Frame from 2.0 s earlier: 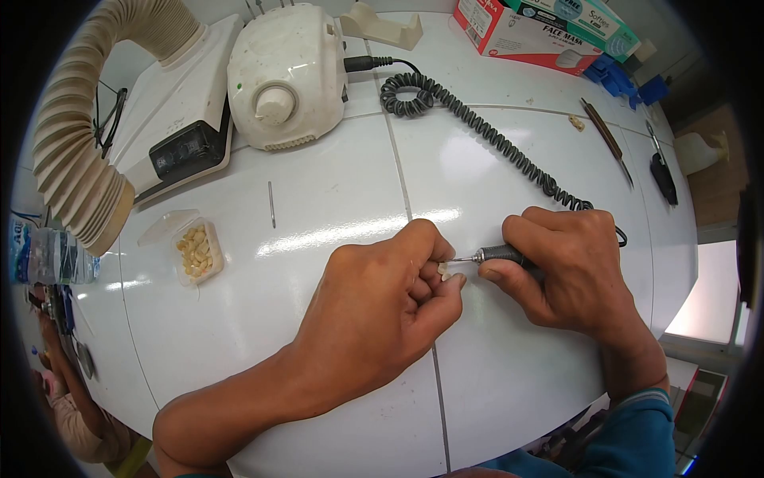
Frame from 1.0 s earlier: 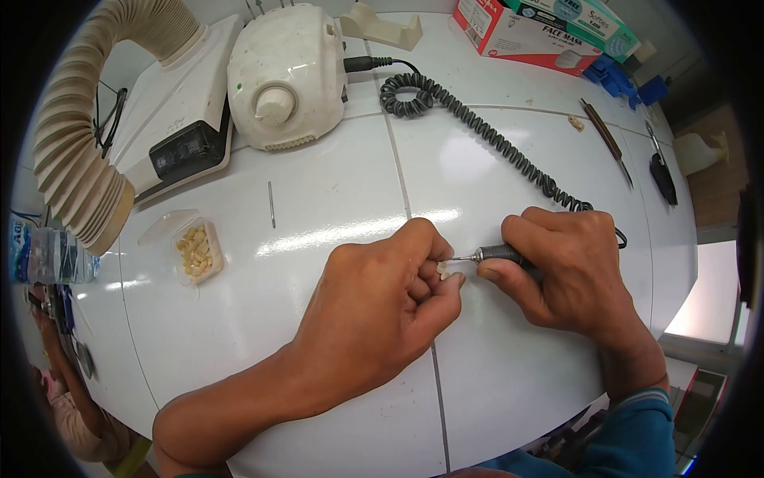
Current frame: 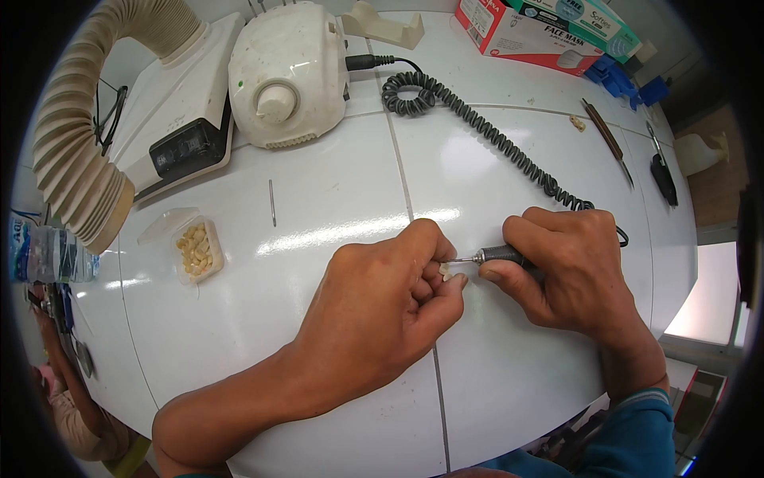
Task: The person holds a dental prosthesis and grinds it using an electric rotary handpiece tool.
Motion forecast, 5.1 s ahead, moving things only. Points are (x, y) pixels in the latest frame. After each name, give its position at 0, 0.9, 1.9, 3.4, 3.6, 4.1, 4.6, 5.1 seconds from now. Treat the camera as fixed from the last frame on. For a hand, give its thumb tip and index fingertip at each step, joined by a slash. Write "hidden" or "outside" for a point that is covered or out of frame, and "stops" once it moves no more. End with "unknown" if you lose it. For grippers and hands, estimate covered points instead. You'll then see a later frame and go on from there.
small ivory dental prosthesis: (444, 271) (443, 269) hidden (449, 250) (451, 246) (446, 252) (445, 260) (445, 263)
black rotary handpiece with coiled cord: (510, 253) (508, 252) (509, 252) (534, 240) (530, 241) (523, 240) (511, 246) (510, 245)
right hand: (479, 270)/(527, 257) (479, 269)/(526, 256) (479, 269)/(526, 256) (504, 251)/(543, 253) (503, 255)/(544, 253) (493, 262)/(533, 250) (483, 268)/(530, 250) (483, 269)/(531, 249)

